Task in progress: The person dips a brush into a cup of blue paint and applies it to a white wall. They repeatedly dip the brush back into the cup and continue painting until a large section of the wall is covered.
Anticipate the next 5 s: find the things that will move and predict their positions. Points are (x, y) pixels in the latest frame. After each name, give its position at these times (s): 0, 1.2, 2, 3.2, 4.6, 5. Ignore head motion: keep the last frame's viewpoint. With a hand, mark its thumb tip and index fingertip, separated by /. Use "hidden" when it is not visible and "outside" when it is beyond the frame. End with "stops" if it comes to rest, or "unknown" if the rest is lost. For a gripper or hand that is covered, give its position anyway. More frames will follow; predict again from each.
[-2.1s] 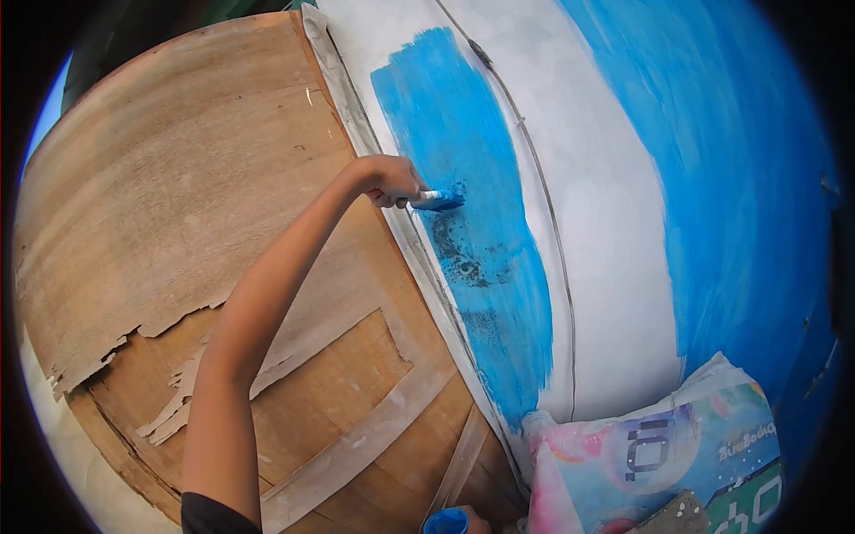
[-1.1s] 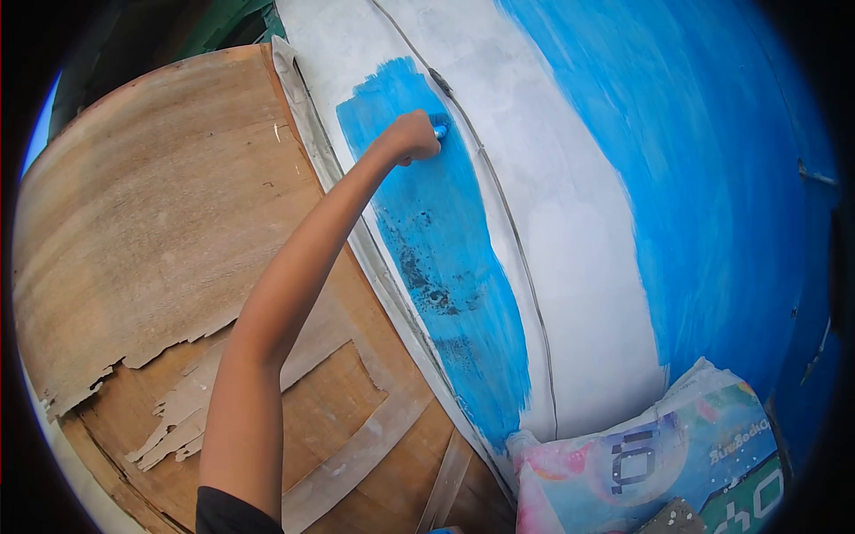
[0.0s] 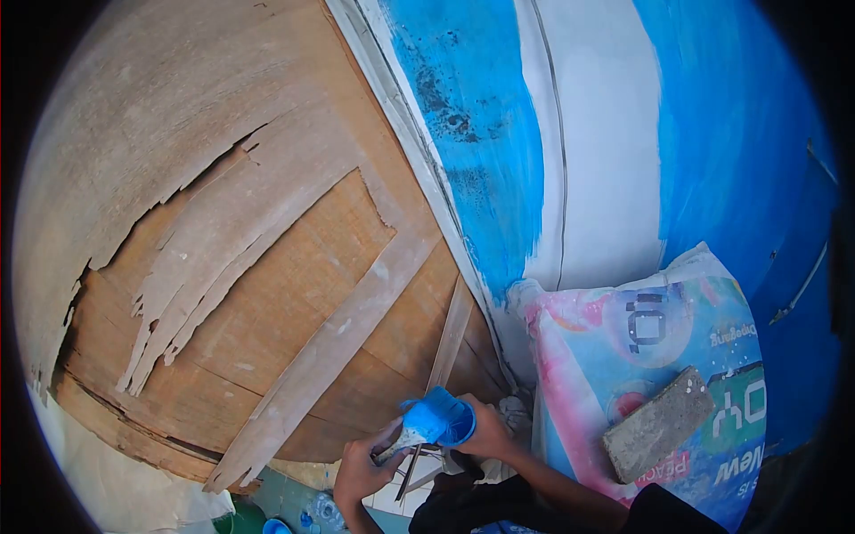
paintbrush with orange-tipped handle: (417, 429) (424, 453) (448, 487) (465, 499) (438, 471) (442, 468)
small cup of blue paint: (456, 423) (455, 438) (464, 468) (481, 473) (468, 448) (467, 447)
left hand: (407, 451)/(399, 420) (408, 458)/(391, 447) (437, 483)/(423, 488) (454, 496)/(438, 499) (428, 491)/(423, 471) (443, 483)/(433, 481)
right hand: (442, 441)/(454, 407) (447, 453)/(452, 418) (457, 480)/(460, 451) (474, 486)/(479, 457) (463, 466)/(466, 432) (460, 467)/(465, 431)

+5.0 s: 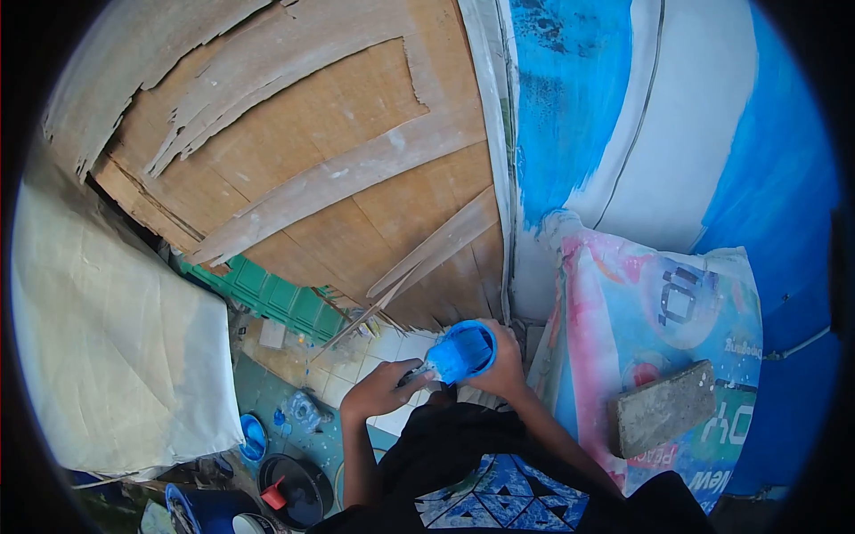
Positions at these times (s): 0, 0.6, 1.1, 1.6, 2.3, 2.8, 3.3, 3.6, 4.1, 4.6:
paintbrush with orange-tipped handle: (438, 363) (434, 368) (436, 354) (562, 60) (631, 27) (603, 138) (600, 191) (617, 140) (626, 1) outside
small cup of blue paint: (472, 347) (465, 352) (476, 345) (479, 341) (492, 342) (470, 339) (451, 336) (476, 348) (464, 337) (465, 329)
left hand: (435, 380)/(424, 377) (430, 383)/(415, 383) (428, 369)/(416, 376) (564, 78)/(569, 90) (638, 36)/(639, 46) (607, 149)/(608, 161) (603, 200)/(605, 199) (614, 131)/(609, 128) outside outside/(564, 21)
right hand: (457, 368)/(475, 327) (454, 374)/(466, 330) (457, 365)/(477, 322) (464, 357)/(489, 320) (469, 359)/(494, 328) (456, 370)/(468, 328) (453, 356)/(465, 321) (457, 359)/(474, 318) (451, 353)/(472, 318) (452, 343)/(473, 311)

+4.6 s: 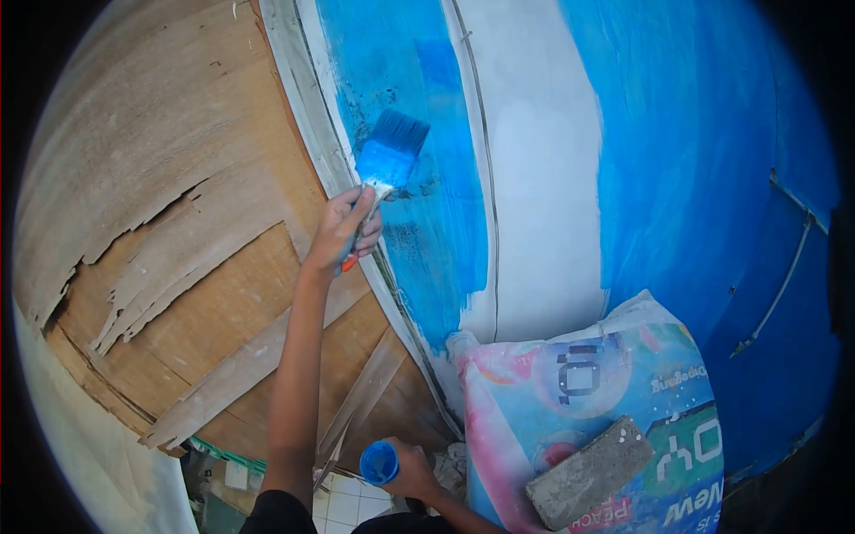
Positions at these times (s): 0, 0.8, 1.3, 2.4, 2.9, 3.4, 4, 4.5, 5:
paintbrush with orange-tipped handle: (379, 179) (252, 264) (242, 264) (174, 223) (168, 227) (170, 224) (172, 221) (183, 210) (359, 217)
small cup of blue paint: (379, 463) (375, 463) (392, 475) hidden hidden hidden (396, 471) stops
peeling plywood door: (194, 234) (204, 246) (196, 251) (184, 257) (189, 248) (186, 249) (183, 251) (188, 255) (189, 233)
left hand: (368, 187)/(382, 206) (235, 278)/(253, 274) (231, 280)/(248, 276) (167, 236)/(191, 219) (161, 238)/(183, 224) unknown
right hand: (372, 476)/(382, 448) (367, 478)/(376, 448) (386, 487)/(392, 460) (406, 443)/(412, 417) (415, 452)/(419, 427) unknown

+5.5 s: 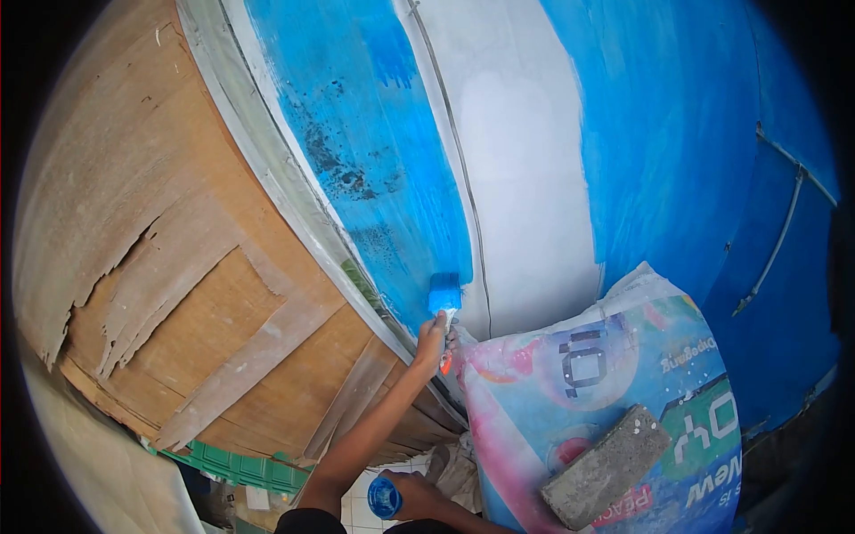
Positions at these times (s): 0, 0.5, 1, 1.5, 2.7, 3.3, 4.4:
paintbrush with orange-tipped handle: (445, 307) (461, 314) (453, 266) (401, 136) (436, 262) (432, 303) (415, 293)
small cup of blue paint: (385, 497) (378, 494) (378, 490) (378, 493) (387, 499) (400, 509) (397, 511)
left hand: (442, 308)/(456, 321) (457, 314)/(463, 316) (442, 260)/(456, 262) (387, 134)/(409, 135) (433, 262)/(443, 275) (429, 297)/(437, 295) (412, 291)/(425, 297)
right hand: (384, 511)/(382, 480) (381, 511)/(375, 470) (378, 506)/(375, 463) (378, 510)/(374, 468) (390, 523)/(382, 488) (407, 533)/(397, 506) (401, 531)/(392, 497)

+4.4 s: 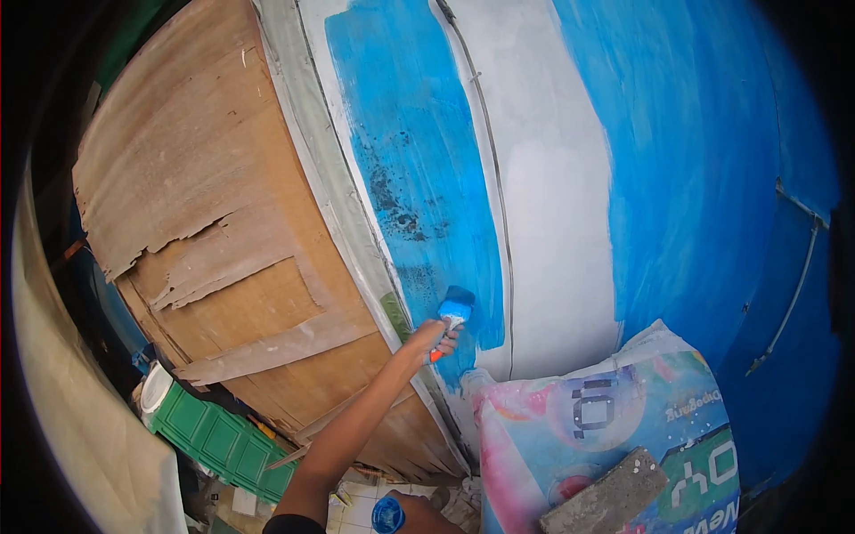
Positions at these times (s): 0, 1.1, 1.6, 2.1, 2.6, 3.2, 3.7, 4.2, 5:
paintbrush with orange-tipped handle: (452, 319) (427, 320) (377, 154) (414, 268) (385, 163) (333, 64) (353, 187) (377, 267) (313, 69)
small cup of blue paint: (387, 515) (378, 502) (372, 498) (369, 495) (366, 490) (357, 471) (340, 479) (343, 477) (346, 463)
left hand: (450, 317)/(460, 324) (424, 320)/(436, 327) (368, 157)/(386, 157) (411, 270)/(427, 281) (374, 157)/(393, 163) (335, 73)/(340, 84) (358, 203)/(356, 211) (378, 272)/(373, 280) (317, 79)/(316, 84)
right hand: outside/(387, 501) (373, 520)/(376, 490) (369, 516)/(375, 487) (365, 512)/(372, 483) (362, 510)/(367, 479) (346, 495)/(357, 472) (331, 493)/(344, 472) (337, 488)/(348, 476) (335, 483)/(345, 467)

